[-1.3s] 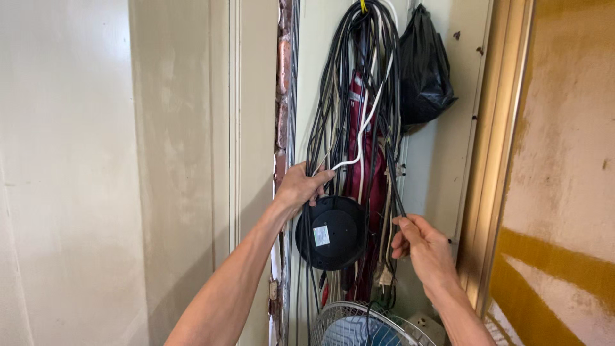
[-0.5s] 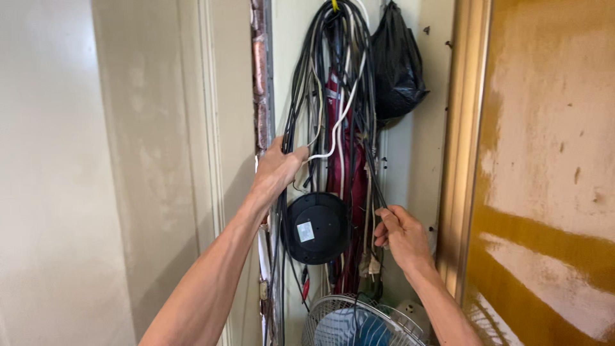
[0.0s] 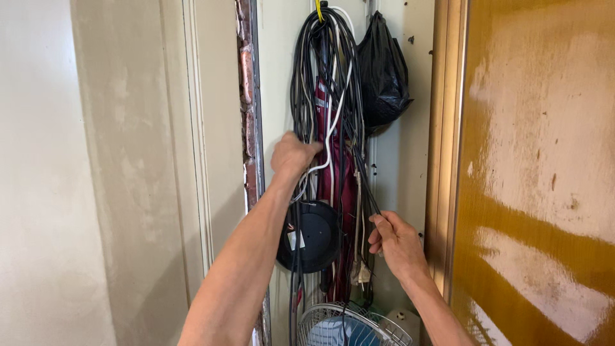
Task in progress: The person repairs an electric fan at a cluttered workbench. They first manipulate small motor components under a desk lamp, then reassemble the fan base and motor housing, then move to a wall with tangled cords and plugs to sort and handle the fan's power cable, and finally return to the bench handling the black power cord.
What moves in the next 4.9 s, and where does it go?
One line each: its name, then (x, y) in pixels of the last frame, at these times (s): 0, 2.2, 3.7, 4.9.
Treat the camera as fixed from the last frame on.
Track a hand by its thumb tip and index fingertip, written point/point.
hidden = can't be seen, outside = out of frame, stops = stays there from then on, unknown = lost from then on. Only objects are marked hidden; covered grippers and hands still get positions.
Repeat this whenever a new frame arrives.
bundle of tangled cords: (327, 125) (296, 135) (319, 130) (337, 120)
left hand: (328, 142)/(300, 137) (298, 142)/(300, 151) (217, 230)/(236, 224) (361, 180)/(335, 169)
right hand: (376, 215)/(366, 217) (248, 109)/(251, 122) (331, 233)/(326, 230) (372, 161)/(371, 177)

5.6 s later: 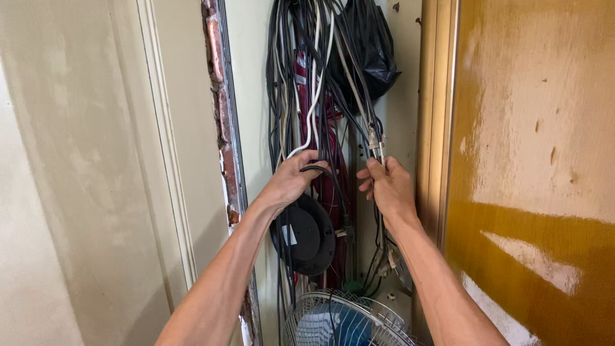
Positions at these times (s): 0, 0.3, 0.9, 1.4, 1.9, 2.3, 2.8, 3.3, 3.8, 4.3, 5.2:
grey cord with black taped end: hidden hidden (355, 122) (354, 128) (346, 101) (347, 106) (347, 142) (356, 191) (358, 230) (349, 230) (396, 115)
black power cord: (315, 168) (300, 167) (273, 173) (236, 158) (244, 275) (230, 293) (191, 339) outside outside outside outside
bundle of tangled cords: (309, 96) (311, 100) (302, 134) (302, 143) (311, 114) (309, 115) (303, 139) (312, 162) (312, 170) (309, 169) (306, 154)
round black kettle base: (303, 235) (295, 238) (273, 231) (268, 235) stops
left hand: (325, 166)/(331, 162) (302, 169)/(311, 159) (280, 174)/(288, 172) (248, 159)/(260, 169) (250, 282)/(262, 288) (223, 302)/(234, 297) (188, 344)/(201, 334) outside outside outside outside
right hand: (363, 142)/(358, 155) (364, 142)/(358, 154) (357, 154)/(350, 160) (355, 161)/(348, 162) (356, 154)/(347, 160) (355, 160)/(348, 164) (341, 174)/(344, 176) (356, 213)/(356, 212) (358, 201)/(356, 200) (339, 208)/(333, 205) (398, 141)/(395, 144)

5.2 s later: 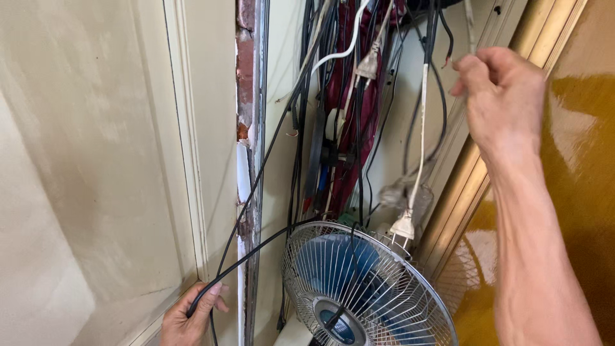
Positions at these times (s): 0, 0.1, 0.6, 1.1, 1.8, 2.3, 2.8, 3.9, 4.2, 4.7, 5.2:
grey cord with black taped end: (471, 34) (461, 42) (440, 68) (442, 28) (476, 17) hidden hidden (366, 254) outside outside hidden
black power cord: (217, 278) (218, 277) (226, 266) (284, 190) hidden hidden hidden hidden hidden hidden hidden
bundle of tangled cords: (346, 67) (346, 67) (346, 67) (346, 67) (356, 7) (355, 4) outside (341, 228) stops
round black kettle base: (315, 154) (315, 154) (315, 154) (315, 154) (348, 168) (350, 174) (326, 166) (315, 156) (315, 156) (315, 156) hidden
left hand: (215, 287)/(220, 289) (215, 289)/(223, 289) (220, 282)/(220, 264) (273, 182)/(275, 171) (377, 123)/(354, 102) (374, 122)/(352, 97) (345, 93)/(335, 86) (326, 231)/(327, 216) outside outside unknown
right hand: (462, 68)/(453, 72) (468, 83)/(461, 85) (444, 123)/(449, 109) (456, 176)/(463, 160) (513, 213)/(506, 213) unknown

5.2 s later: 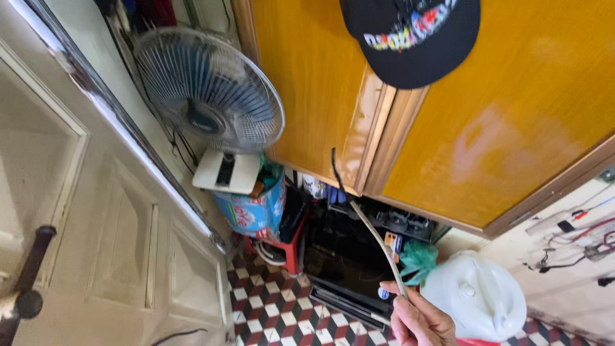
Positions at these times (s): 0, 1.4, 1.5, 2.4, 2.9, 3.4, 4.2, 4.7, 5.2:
grey cord with black taped end: (389, 258) outside outside outside outside hidden hidden hidden hidden
right hand: (401, 302)/(386, 285) outside outside unknown

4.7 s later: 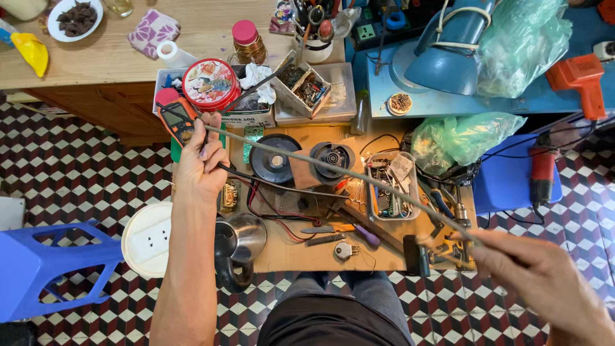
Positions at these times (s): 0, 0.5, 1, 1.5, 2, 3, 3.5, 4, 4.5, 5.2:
grey cord with black taped end: (346, 173) (329, 168) (323, 220) (271, 260) (288, 227) stops
black power cord: (264, 183) (292, 178) (342, 192) (356, 205) (370, 198) (375, 182) (381, 191) (413, 182) (406, 171) (404, 167)
left hand: (195, 123)/(205, 119) (233, 137)/(241, 133) (297, 154)/(308, 154) (276, 158)/(279, 158) (348, 204)/(354, 184) (354, 173)/(357, 171) (348, 191)/(352, 195) (407, 181)/(408, 167) (401, 160)/(404, 150) (398, 153)/(397, 149)
right hand: (472, 252)/(464, 239) (380, 204)/(364, 199) (394, 193)/(384, 195) (415, 201)/(407, 196) (402, 197)/(393, 188) (410, 211)/(404, 208) (431, 200)/(424, 196) (392, 201)/(388, 203) (381, 190)/(380, 183) (380, 180)/(379, 180)

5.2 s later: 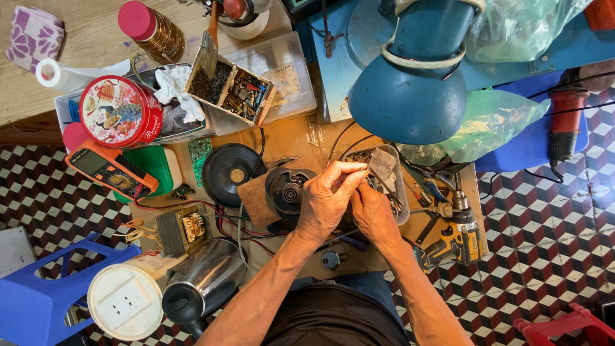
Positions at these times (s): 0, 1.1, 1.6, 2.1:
black power cord: (377, 178) (206, 198) (309, 185) (308, 241)
left hand: (363, 176)/(362, 168) (6, 185)/(30, 185) (163, 181)/(171, 173) (172, 204)/(182, 192)
right hand: (353, 189)/(353, 186) (364, 208)/(366, 200) (438, 209)/(444, 201) (448, 236)/(451, 229)

